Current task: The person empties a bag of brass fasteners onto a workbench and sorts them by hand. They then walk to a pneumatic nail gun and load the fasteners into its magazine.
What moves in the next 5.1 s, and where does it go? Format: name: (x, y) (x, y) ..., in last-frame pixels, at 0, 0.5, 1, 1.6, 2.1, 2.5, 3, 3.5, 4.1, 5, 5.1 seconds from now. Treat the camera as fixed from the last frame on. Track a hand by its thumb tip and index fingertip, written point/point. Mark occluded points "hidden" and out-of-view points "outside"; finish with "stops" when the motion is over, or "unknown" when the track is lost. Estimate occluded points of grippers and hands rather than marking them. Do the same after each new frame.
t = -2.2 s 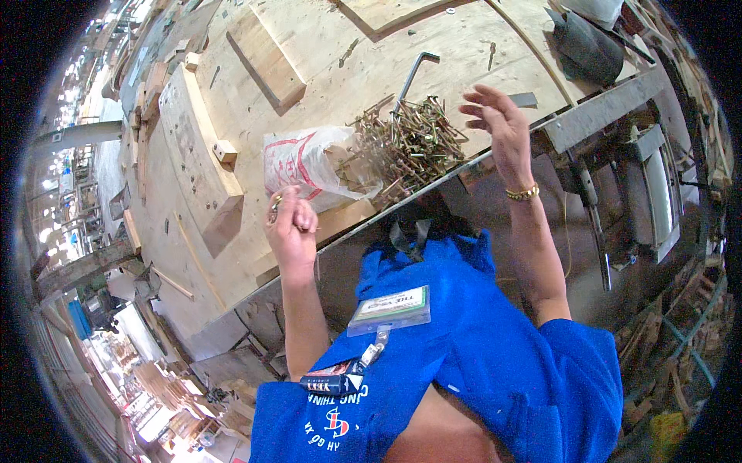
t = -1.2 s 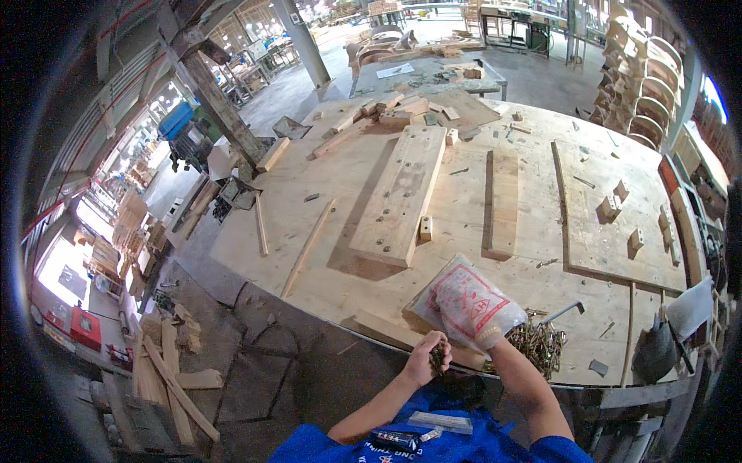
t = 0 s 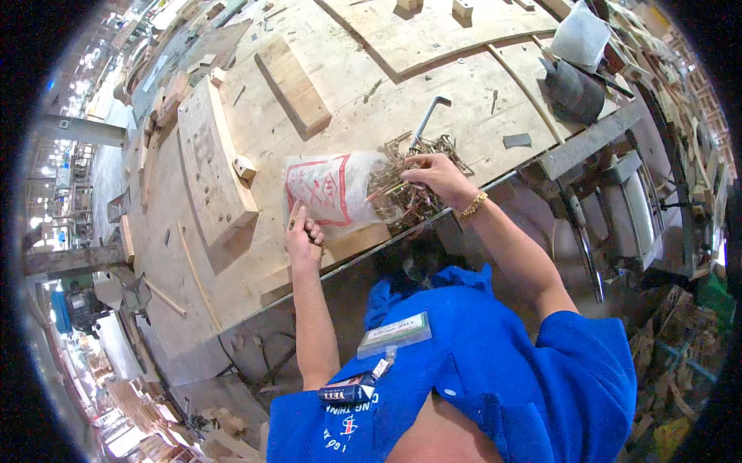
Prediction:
small bundle of brass screws: (311, 231) (324, 215) (375, 181) (344, 170) (381, 142) (378, 144) (371, 146) (369, 150) (401, 175) (403, 163) (409, 163)
loose handful of brass screws: (408, 174) (434, 154) (430, 151) (432, 150) (427, 154) (424, 155) (424, 155) (429, 155) (432, 148) (433, 142) (435, 142)
left hand: (302, 207)/(299, 199) (336, 196)/(339, 192) (400, 167)/(399, 160) (368, 152)/(371, 158) (413, 136)/(409, 138) (399, 134)/(398, 144) (388, 133)/(391, 142) (379, 133)/(385, 139) (422, 178)/(415, 176) (425, 154)/(420, 148) (431, 156)/(426, 147)
right hand: (404, 177)/(400, 173) (438, 148)/(427, 141) (432, 145)/(426, 133) (441, 140)/(435, 135) (437, 143)/(423, 136) (443, 141)/(423, 132) (451, 141)/(424, 133) (467, 138)/(432, 126) (475, 139)/(445, 120) (469, 139)/(439, 124) (470, 139)/(440, 124)

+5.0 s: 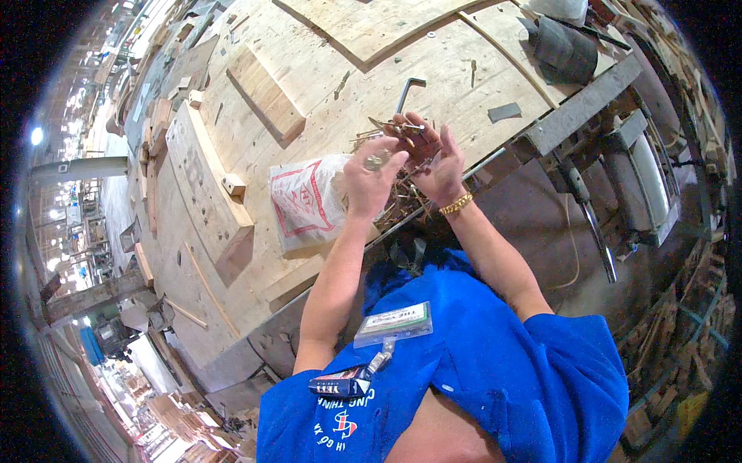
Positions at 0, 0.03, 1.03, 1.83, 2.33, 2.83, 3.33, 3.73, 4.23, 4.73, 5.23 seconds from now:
small bundle of brass screws: (376, 162) (382, 160) (345, 165) (375, 252) (372, 257) (380, 234) (376, 260) (359, 290) (435, 289) (559, 372) (616, 373)
loose handful of brass screws: (406, 133) (408, 133) (433, 156) hidden hidden hidden hidden hidden hidden hidden hidden
left hand: (396, 149)/(392, 142) (404, 150)/(398, 140) (367, 154)/(367, 155) (354, 223)/(387, 232) (351, 230)/(375, 238) (353, 208)/(383, 202) (348, 230)/(383, 225) (328, 271)/(356, 261) (438, 259)/(452, 284) (573, 357)/(566, 366) (622, 366)/(619, 374)
right hand: (446, 122)/(409, 112) (447, 122)/(410, 112) (450, 129)/(419, 136) (441, 140)/(429, 136) (482, 156)/(475, 154) (415, 142)/(422, 140) (422, 133)/(439, 135) (405, 147)/(410, 147) (478, 272)/(485, 263) (549, 376)/(580, 366) (610, 376)/(623, 370)

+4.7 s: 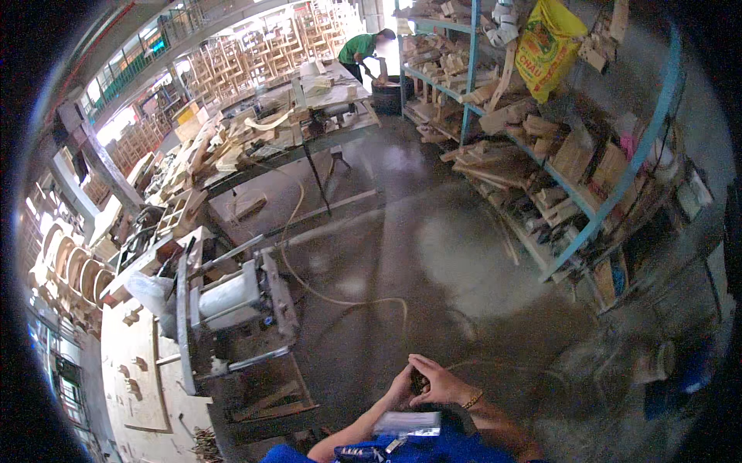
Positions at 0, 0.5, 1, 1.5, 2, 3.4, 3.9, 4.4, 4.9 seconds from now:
small bundle of brass screws: (419, 380) (479, 258) (436, 158) (403, 106) (387, 86) (345, 60) (349, 56) (313, 73) (300, 79)
left hand: (411, 359)/(424, 365) (477, 250)/(485, 252) (433, 159)/(440, 160) (394, 112)/(401, 108) (380, 92)/(384, 89) (344, 59)/(344, 60) (352, 56)/(353, 56) (313, 72)/(314, 73) (297, 80)/(298, 81)
right hand: (411, 398)/(410, 358) (476, 275)/(478, 250) (435, 160)/(435, 153) (408, 106)/(404, 105) (388, 86)/(385, 84) (359, 50)/(357, 50) (348, 50)/(349, 52) (329, 63)/(329, 65) (290, 71)/(289, 74)

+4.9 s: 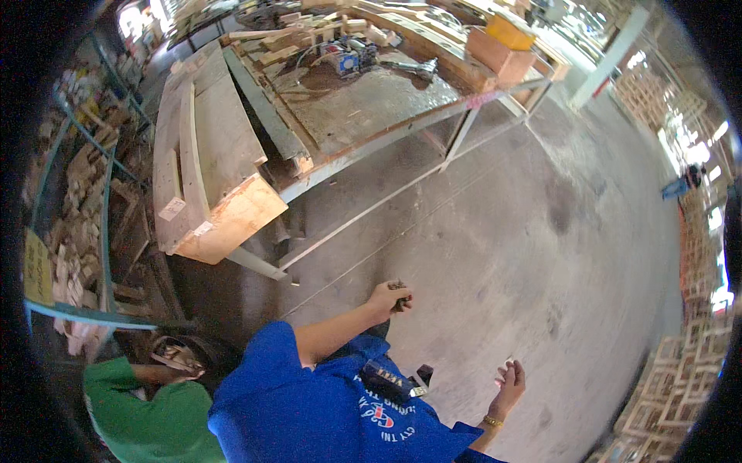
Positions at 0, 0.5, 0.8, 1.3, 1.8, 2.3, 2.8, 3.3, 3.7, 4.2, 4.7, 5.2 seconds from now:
small bundle of brass screws: (398, 295) (407, 193) (376, 162) (363, 109) (375, 93) (375, 93) (375, 93) hidden hidden hidden hidden hidden
silver pneumatic impact driver: (417, 68) (417, 68) (417, 68) (417, 68) (424, 73) (430, 60) (483, 16) (425, 45) (411, 46) (372, 36) (352, 40) (353, 35)
single brass screw: hidden hidden hidden hidden hidden (360, 98) (362, 91) (380, 68) (370, 78) (348, 70) hidden hidden
left hand: (411, 288)/(406, 289) (419, 190)/(414, 193) (383, 159)/(381, 162) (363, 105)/(364, 107) (363, 99)/(361, 104) (362, 95)/(361, 98) (366, 93)/(365, 95) (388, 62)/(385, 63) (378, 74)/(376, 71) (355, 69)/(349, 63) (350, 71)/(339, 69) (363, 32)/(340, 37)
right hand: (511, 367)/(513, 359) (490, 233)/(487, 232) (459, 155)/(455, 158) (410, 83)/(407, 89) (416, 72)/(404, 79) (416, 60)/(411, 60) (474, 21)/(469, 16) (438, 53)/(431, 64) (427, 49)/(421, 65) (388, 41)/(386, 47) (367, 44)/(365, 48) (377, 44)/(374, 45)

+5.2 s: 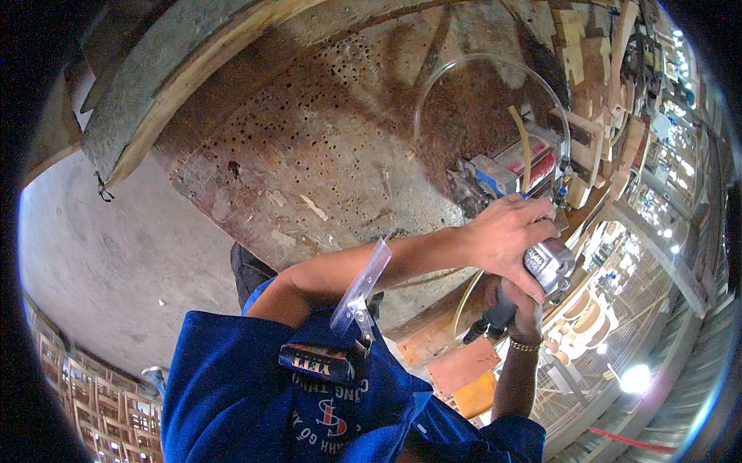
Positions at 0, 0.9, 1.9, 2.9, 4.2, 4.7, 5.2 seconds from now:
silver pneumatic impact driver: (543, 259) (549, 234) (545, 227) (537, 230) (526, 226) stops
left hand: (528, 304)/(553, 234) (546, 274)/(552, 205) (542, 269)/(543, 194) (526, 275)/(536, 200) (512, 269)/(527, 200) (509, 266)/(526, 199) (504, 263)/(522, 196)
right hand: (501, 283)/(504, 267) (513, 263)/(511, 269) (521, 258)/(519, 256) (513, 254)/(515, 238) (506, 248)/(506, 227) (506, 250)/(507, 224) (502, 250)/(503, 233)

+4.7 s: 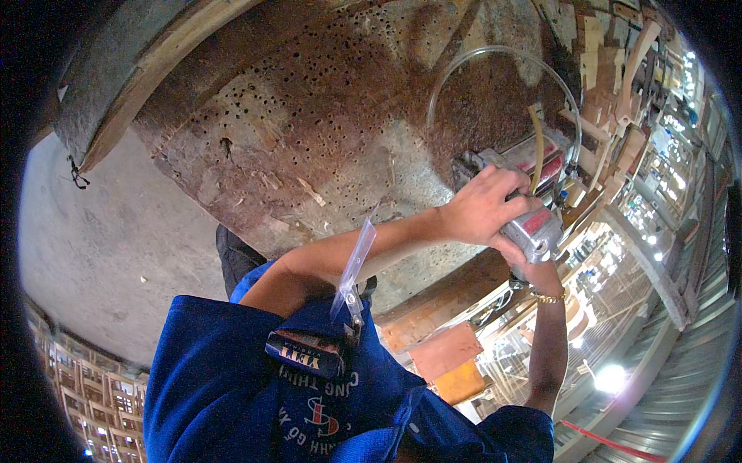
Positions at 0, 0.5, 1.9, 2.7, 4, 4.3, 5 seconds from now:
silver pneumatic impact driver: (529, 228) (526, 226) (393, 224) (449, 305) (511, 274) (517, 272) (503, 264)
single brass screw: hidden hidden (396, 165) (456, 220) (467, 202) (466, 200) (464, 190)
left hand: (513, 268)/(537, 203) (508, 265)/(534, 200) (407, 159)/(403, 158) (456, 218)/(454, 227) (466, 193)/(477, 204) (467, 195)/(479, 206) (532, 319)/(542, 293)
right hand: (505, 248)/(508, 221) (501, 248)/(503, 230) (378, 254)/(408, 230) (428, 332)/(437, 315) (484, 303)/(484, 292) (488, 300)/(490, 289) (484, 310)/(487, 298)

